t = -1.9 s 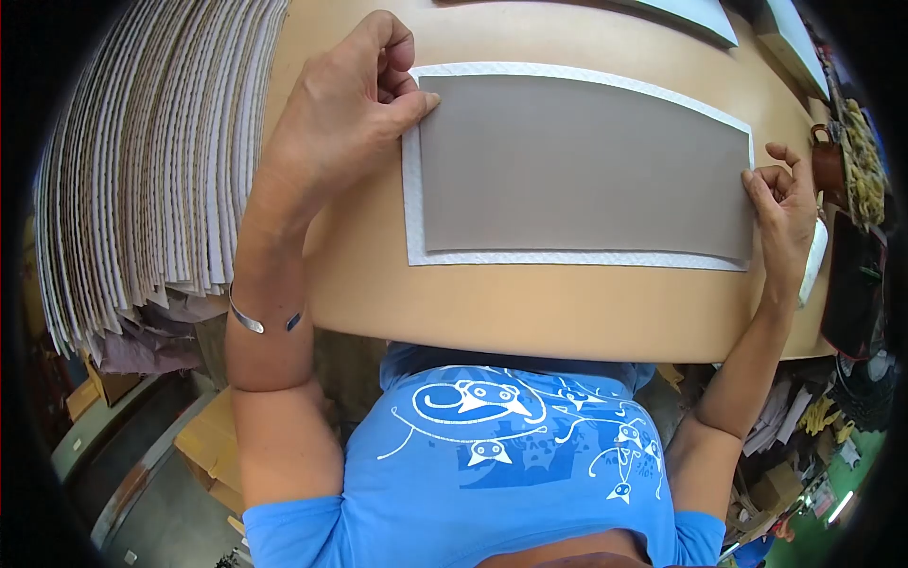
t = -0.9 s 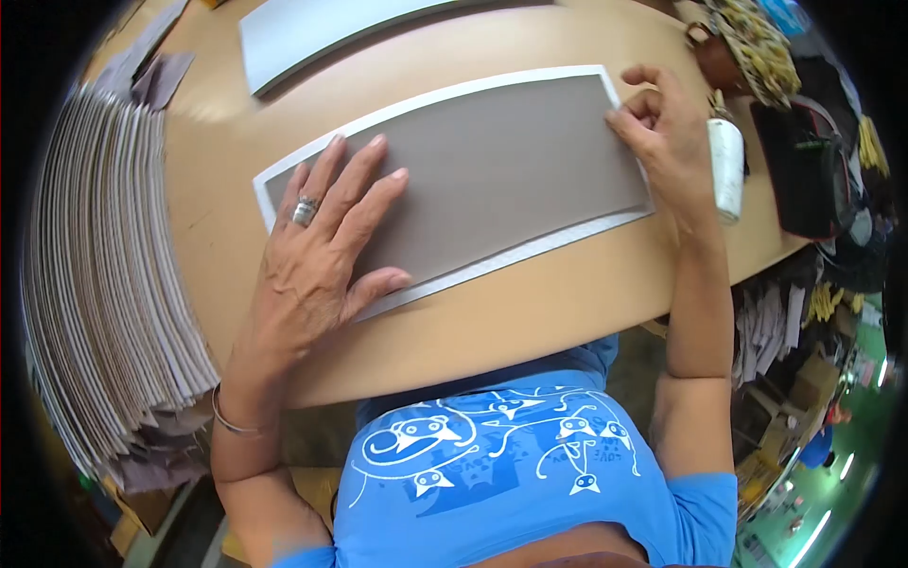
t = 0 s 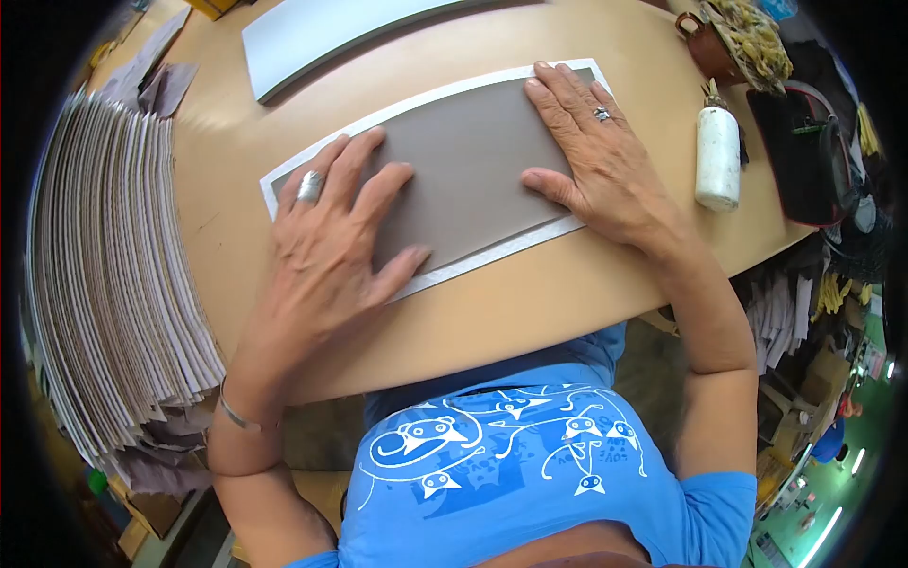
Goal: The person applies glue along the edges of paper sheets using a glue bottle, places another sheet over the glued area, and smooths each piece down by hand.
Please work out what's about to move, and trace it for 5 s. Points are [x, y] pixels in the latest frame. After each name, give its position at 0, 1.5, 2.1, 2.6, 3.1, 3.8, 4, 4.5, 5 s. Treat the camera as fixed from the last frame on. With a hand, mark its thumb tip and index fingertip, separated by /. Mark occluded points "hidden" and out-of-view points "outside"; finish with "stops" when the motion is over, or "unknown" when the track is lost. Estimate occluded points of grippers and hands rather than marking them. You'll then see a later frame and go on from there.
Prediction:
grey sheet with white backing: [448, 173] [461, 176] [431, 185] [432, 188] [395, 214] [432, 189] [429, 186] [423, 189] [428, 167]
left hand: [416, 252]/[398, 170] [414, 281]/[394, 158] [427, 262]/[392, 157] [401, 279]/[358, 170] [293, 241]/[273, 159] [300, 236]/[274, 168] [278, 203]/[245, 136] [319, 297]/[319, 267] [295, 255]/[280, 148]
right hand: [522, 173]/[534, 83] [434, 247]/[431, 125] [539, 185]/[554, 80] [407, 244]/[379, 131] [514, 188]/[523, 67] [540, 151]/[556, 62] unknown

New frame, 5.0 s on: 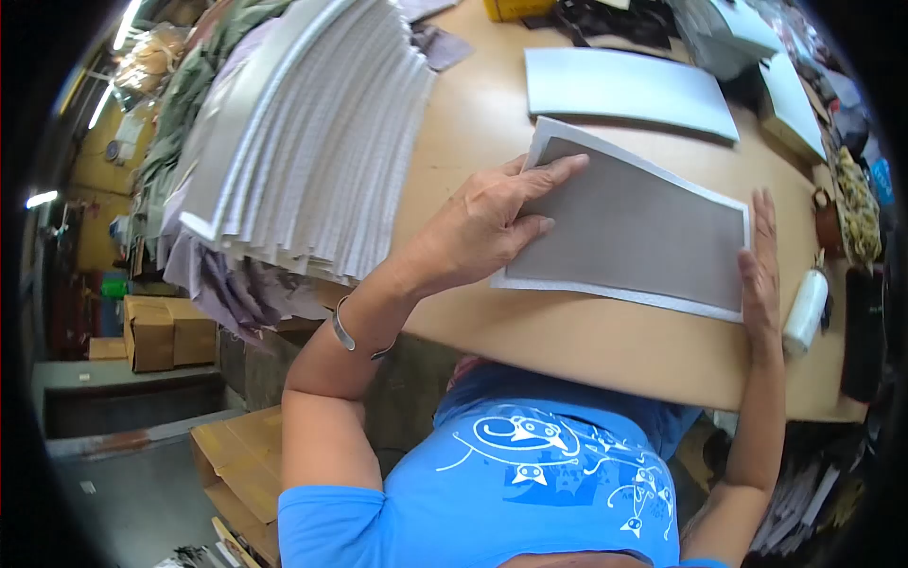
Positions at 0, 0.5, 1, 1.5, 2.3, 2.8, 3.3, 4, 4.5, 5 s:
grey sheet with white backing: [631, 230] [222, 86] [258, 71] stops
white embossed sheet: hidden hidden hidden [813, 100] [800, 89] [795, 77] [691, 225] [664, 232] [633, 220] [633, 220]
grey sheet with pale blue underside: [631, 85] [631, 85] [631, 85] [631, 85] [631, 85] [635, 94] [640, 90] [643, 84] [641, 73] [622, 46]
left hand: [544, 229]/[579, 161] [172, 154]/[143, 134] [179, 169]/[150, 146] [584, 208]/[566, 195] [652, 122]/[654, 93] [649, 109]/[644, 93] [643, 113]/[649, 90] [647, 103]/[644, 91] [635, 54]/[623, 55] [593, 33]/[597, 47]
right hand: [740, 251]/[756, 192] [730, 264]/[753, 199] [731, 260]/[755, 206] [685, 281]/[709, 222] [793, 128]/[793, 103] [797, 112]/[793, 105] [683, 230]/[703, 175] [618, 303]/[637, 227] [659, 145]/[655, 126] [668, 129]/[685, 118]

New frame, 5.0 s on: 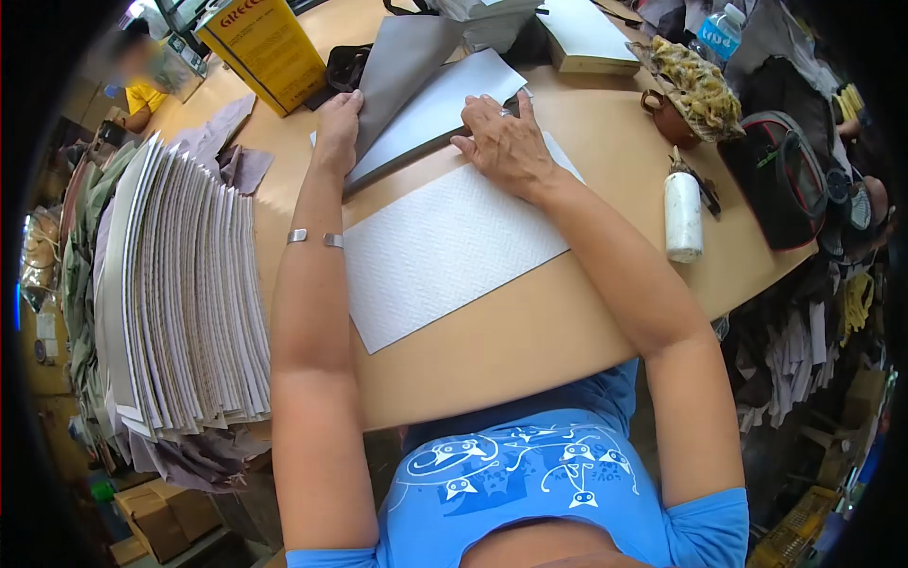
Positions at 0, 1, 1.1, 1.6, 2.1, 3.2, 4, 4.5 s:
white embossed sheet: [457, 244] [470, 250] [471, 252] [480, 256] stops
grey sheet with pale blue underside: [397, 78] [453, 219] [459, 225] [480, 261] stops
white glue bottle: [682, 213] [682, 213] [682, 213] [684, 214] [692, 199] [643, 163] stops
left hand: [360, 88]/[371, 97] [461, 271]/[466, 262] [460, 283]/[468, 278] [495, 302]/[507, 281] [532, 261]/[535, 214] unknown
right hand: [454, 140]/[468, 119] [567, 161]/[561, 129] [577, 193]/[568, 157] [671, 229]/[697, 194] [721, 214]/[709, 190] [656, 168]/[658, 137] stops

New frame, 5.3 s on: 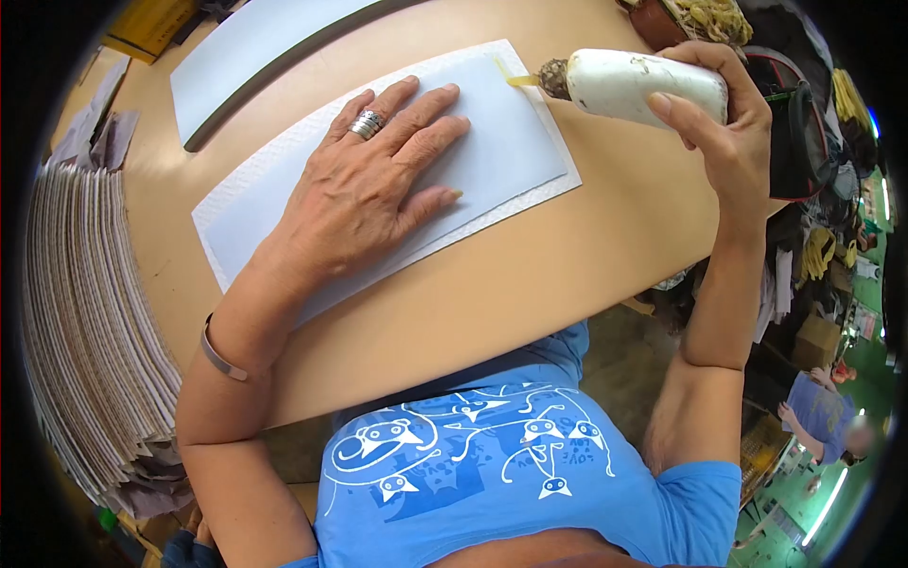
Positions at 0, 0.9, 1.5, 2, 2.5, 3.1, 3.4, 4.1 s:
white glue bottle: [641, 87] [645, 105] [666, 151] [671, 168] [675, 203] [657, 241] [641, 254] [539, 304]
right hand: [657, 97]/[664, 62] [663, 120]/[672, 82] [685, 167]/[697, 124] [692, 189]/[704, 145] [690, 223]/[712, 182] [668, 263]/[700, 230] [650, 278]/[689, 245] [551, 332]/[598, 280]

